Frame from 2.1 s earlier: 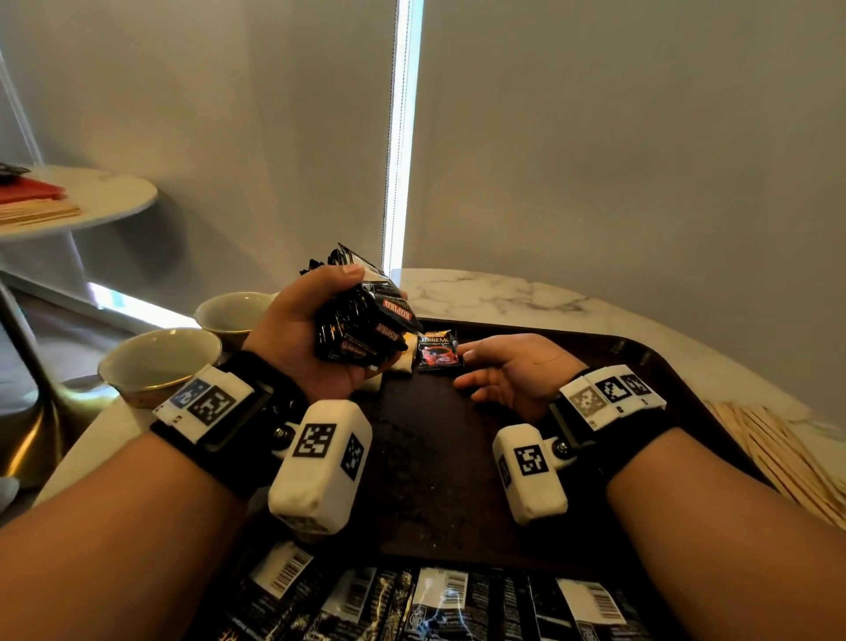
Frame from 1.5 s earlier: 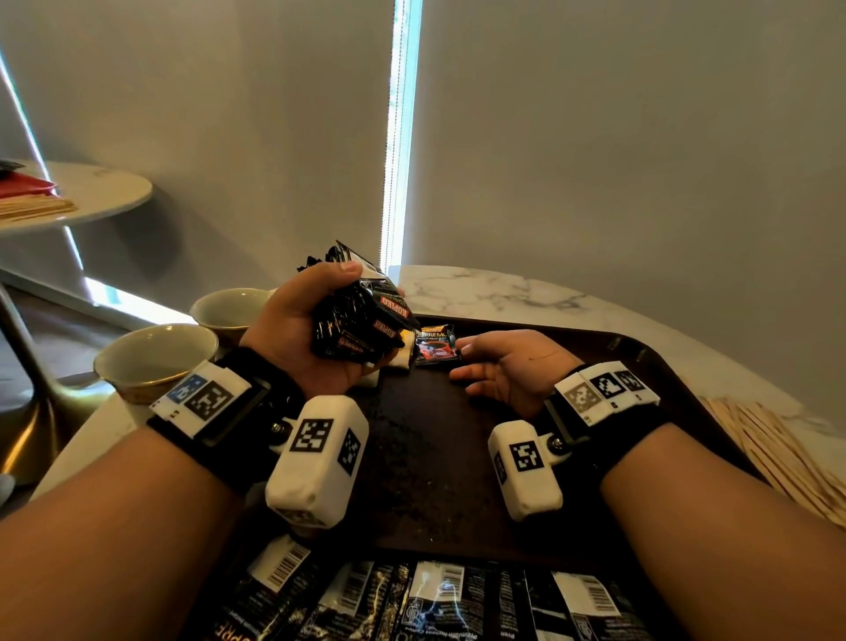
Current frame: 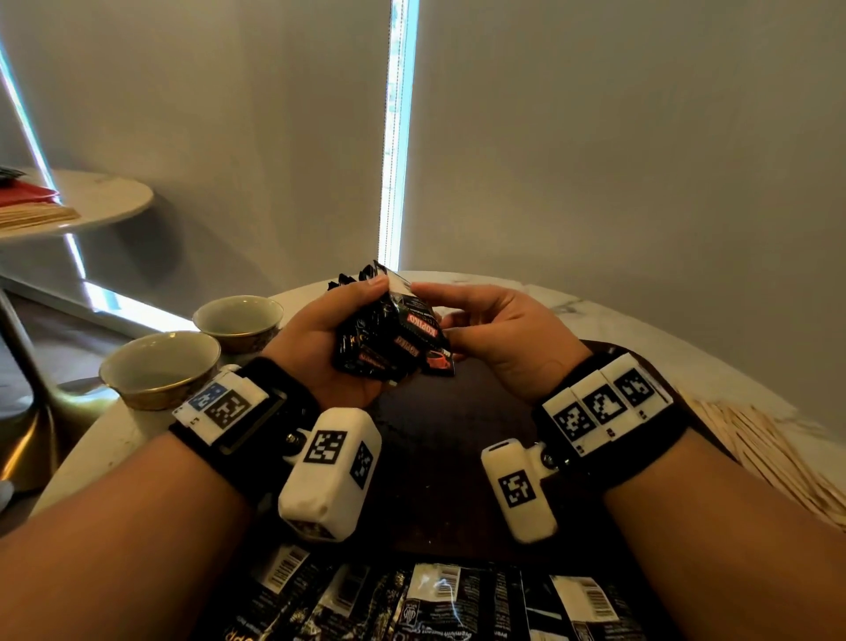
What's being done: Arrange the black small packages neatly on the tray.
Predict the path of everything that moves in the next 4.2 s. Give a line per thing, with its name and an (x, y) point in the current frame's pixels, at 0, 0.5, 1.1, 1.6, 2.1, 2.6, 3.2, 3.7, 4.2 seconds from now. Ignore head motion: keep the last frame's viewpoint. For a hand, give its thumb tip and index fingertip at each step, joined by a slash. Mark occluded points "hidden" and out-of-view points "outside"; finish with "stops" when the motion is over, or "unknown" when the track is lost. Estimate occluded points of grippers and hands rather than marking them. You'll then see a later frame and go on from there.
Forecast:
bunch of black coffee sachets: (381, 330) (377, 331) (366, 315) (365, 315) (367, 316) (368, 317) (373, 319) (379, 335) (383, 341)
black coffee sachet with red cup: (416, 315) (444, 269) (483, 342) (470, 354) (471, 355) stops
black coffee sachet with red cup: hidden hidden hidden hidden hidden hidden hidden (407, 290) (419, 307)
left hand: (382, 280)/(435, 299) (393, 293)/(429, 304) (372, 275)/(391, 279) (372, 275)/(388, 279) (374, 277)/(388, 281) (373, 277)/(389, 283) (374, 282)/(400, 288) (385, 284)/(430, 294) (391, 285)/(441, 299)
right hand: (437, 341)/(409, 290) (456, 293)/(447, 287) (504, 353)/(503, 341) (497, 358)/(492, 349) (495, 355)/(491, 351) (500, 336)/(493, 347) (506, 327)/(501, 324) (446, 316)/(415, 270) (433, 319)/(409, 289)

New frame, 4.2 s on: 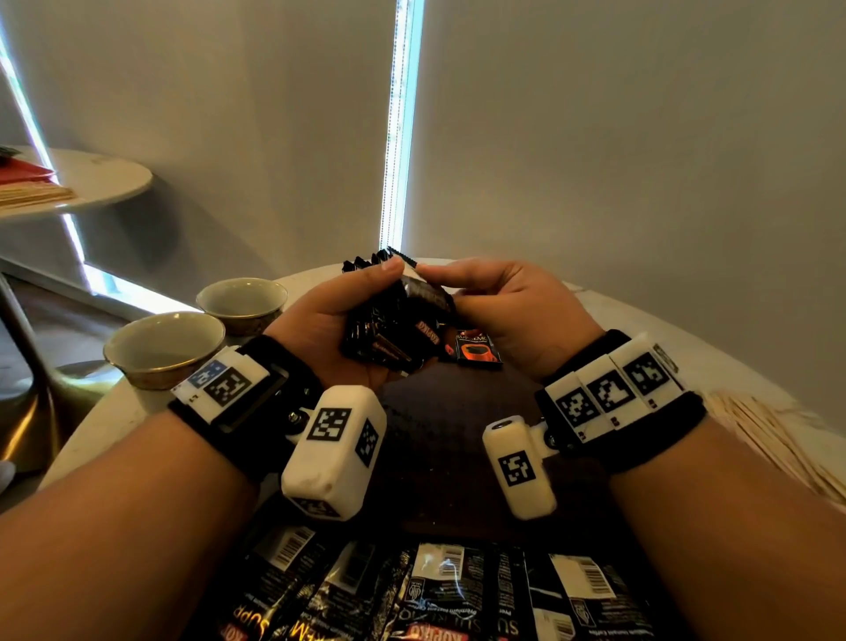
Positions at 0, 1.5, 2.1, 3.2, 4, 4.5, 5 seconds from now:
bunch of black coffee sachets: (390, 324) (367, 314) (367, 313) (383, 313) (385, 323) (377, 313) (376, 312)
black coffee sachet with red cup: (426, 291) (434, 337) (433, 341) stops
black coffee sachet with red cup: hidden hidden hidden (406, 292) (423, 295) (493, 285) (482, 338)
left hand: (398, 267)/(448, 283) (383, 281)/(387, 291) (384, 280)/(386, 290) (387, 274)/(418, 285) (391, 273)/(436, 295) (381, 276)/(416, 290) (381, 275)/(414, 287)
right hand: (439, 303)/(416, 273) (462, 352)/(456, 333) (457, 340)/(453, 339) (451, 318)/(430, 265) (444, 303)/(429, 285) (502, 305)/(504, 296) (502, 343)/(498, 339)

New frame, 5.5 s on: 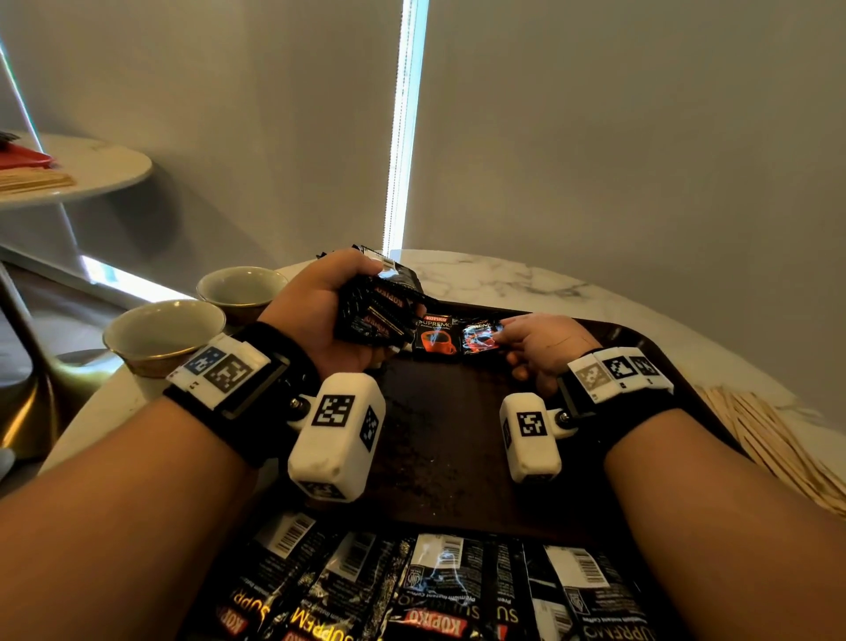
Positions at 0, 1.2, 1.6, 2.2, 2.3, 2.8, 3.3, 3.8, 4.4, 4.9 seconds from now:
black coffee sachet with red cup: hidden hidden hidden (413, 278) (420, 277) (410, 263) (409, 271) (426, 266) (447, 325) (439, 332)
left hand: (386, 266)/(420, 279) (385, 266)/(415, 279) (384, 267)/(416, 282) (398, 271)/(427, 288) (401, 270)/(431, 284) (385, 258)/(433, 274) (389, 281)/(413, 283) (388, 272)/(414, 294) (375, 279)/(390, 288) (378, 282)/(393, 295)
right hand: (497, 341)/(494, 340) (504, 345)/(495, 332) (503, 341)/(497, 336) (485, 286)/(481, 258) (456, 310)/(444, 250) (422, 327)/(399, 271) (441, 298)/(428, 243) (451, 283)/(444, 275) (473, 333)/(474, 322) (471, 346)/(454, 338)

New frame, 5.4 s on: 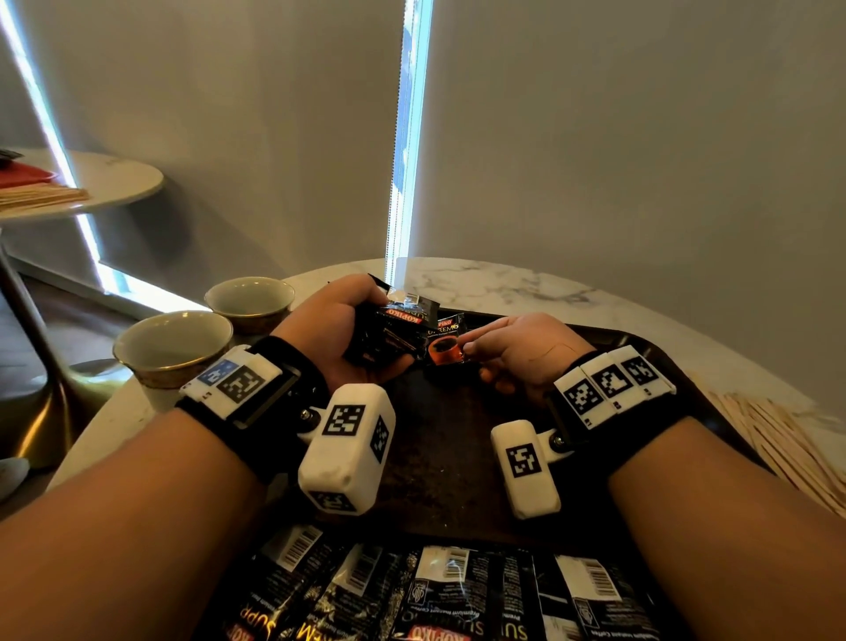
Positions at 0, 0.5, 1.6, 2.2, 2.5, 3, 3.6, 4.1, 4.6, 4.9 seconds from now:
bunch of black coffee sachets: (391, 330) (399, 336) (395, 328) (393, 329) (395, 328) (396, 328) (395, 336) (401, 345) (399, 336) (399, 320)
black coffee sachet with red cup: (446, 342) (448, 346) (446, 360) stops
black coffee sachet with red cup: hidden hidden (420, 303) (447, 272) (504, 305) (499, 345) (492, 352) stops
left hand: (391, 302)/(404, 314) (399, 312)/(412, 323) (401, 298)/(418, 318) (402, 294)/(416, 311) (402, 299)/(414, 318) (401, 300)/(412, 316) (406, 308)/(412, 324) (412, 320)/(417, 334) (409, 310)/(415, 326) (405, 291)/(421, 309)
right hand: (471, 349)/(460, 346) (471, 334)/(469, 347) (459, 330)/(434, 290) (464, 288)/(458, 288) (517, 316)/(508, 296) (519, 349)/(510, 338) (512, 353)/(505, 340) (512, 352)/(509, 353) (515, 326)/(513, 321) (474, 308)/(462, 276)

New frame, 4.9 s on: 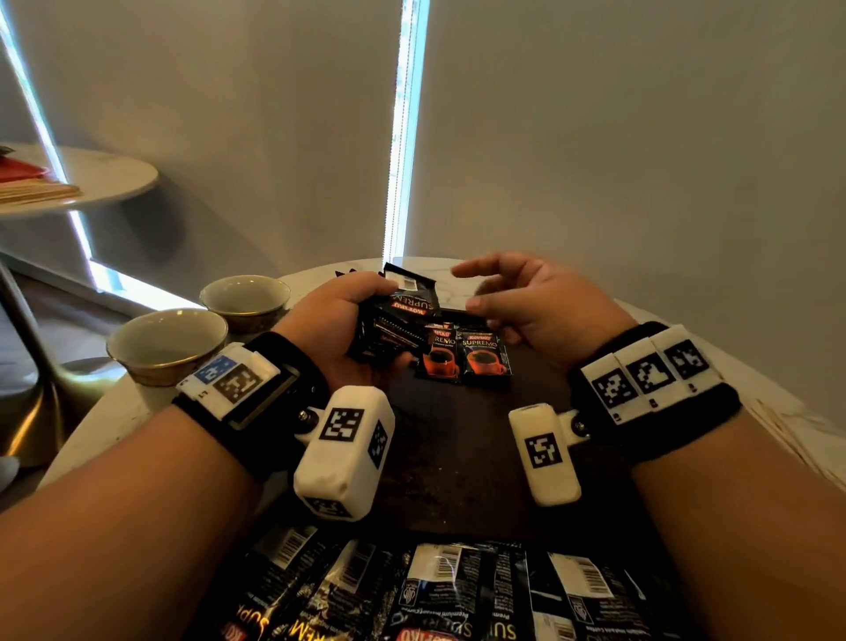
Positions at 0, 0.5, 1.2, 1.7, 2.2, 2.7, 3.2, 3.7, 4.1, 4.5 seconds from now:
bunch of black coffee sachets: (394, 319) (391, 328) (391, 332) (380, 342) (386, 356) (386, 356) (385, 356) (386, 356) (392, 332) (393, 335)
black coffee sachet with red cup: (411, 291) (420, 297) (443, 276) (448, 325) (442, 346) (438, 349) (438, 352) (438, 356) (440, 363) (440, 363)
black coffee sachet with red cup: hidden hidden hidden hidden hidden hidden hidden hidden (402, 291) (422, 306)
left hand: (400, 290)/(416, 308) (407, 289)/(425, 313) (412, 284)/(434, 319) (403, 329)/(405, 328) (409, 342)/(417, 340) (410, 342)/(417, 346) (410, 344)/(416, 347) (411, 343)/(414, 345) (407, 308)/(425, 327) (417, 297)/(439, 320)
right hand: (469, 307)/(457, 275) (448, 329)/(429, 287) (457, 298)/(453, 298) (463, 349)/(468, 332) (461, 363)/(463, 345) (462, 352)/(464, 345) (463, 341)/(465, 351) (469, 341)/(467, 358) (454, 334)/(430, 295) (449, 334)/(420, 285)

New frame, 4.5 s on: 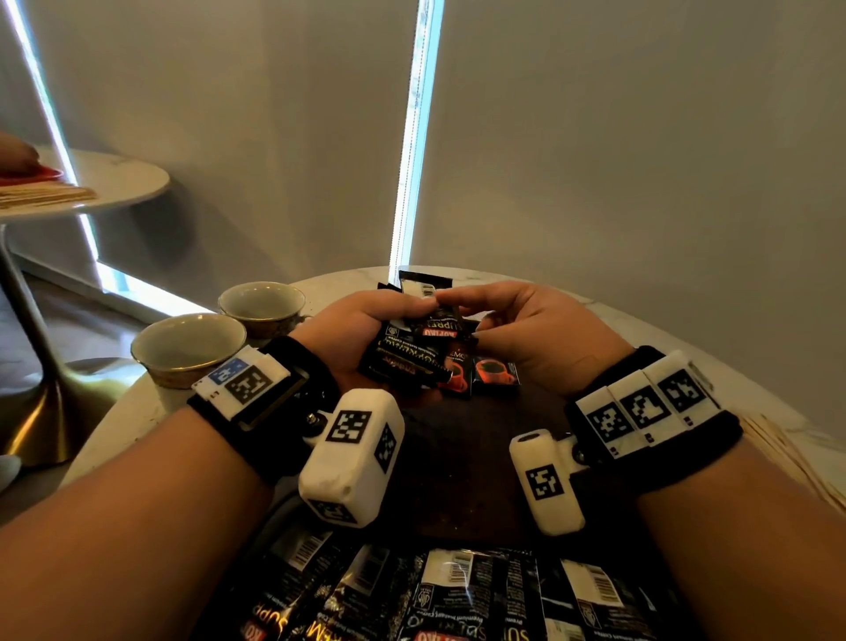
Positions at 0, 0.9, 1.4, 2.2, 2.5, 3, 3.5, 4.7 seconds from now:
bunch of black coffee sachets: (407, 344) (406, 347) (392, 347) (402, 366) (402, 367) (399, 365) (416, 339) (411, 348)
black coffee sachet with red cup: (439, 317) (537, 341) (519, 375) (516, 386) (514, 387) stops
left hand: (433, 308)/(452, 330) (426, 284)/(433, 319) (431, 308)/(424, 319) (423, 340)/(425, 344) (423, 345)/(426, 349) (417, 339)/(424, 341) (430, 317)/(454, 310) (442, 314)/(465, 322)
right hand: (462, 344)/(436, 296) (530, 333)/(525, 341) (526, 373)/(521, 360) (524, 374)/(521, 367) (525, 376)/(518, 368) (528, 366)/(523, 365) (501, 337)/(486, 306) (479, 335)/(470, 311)

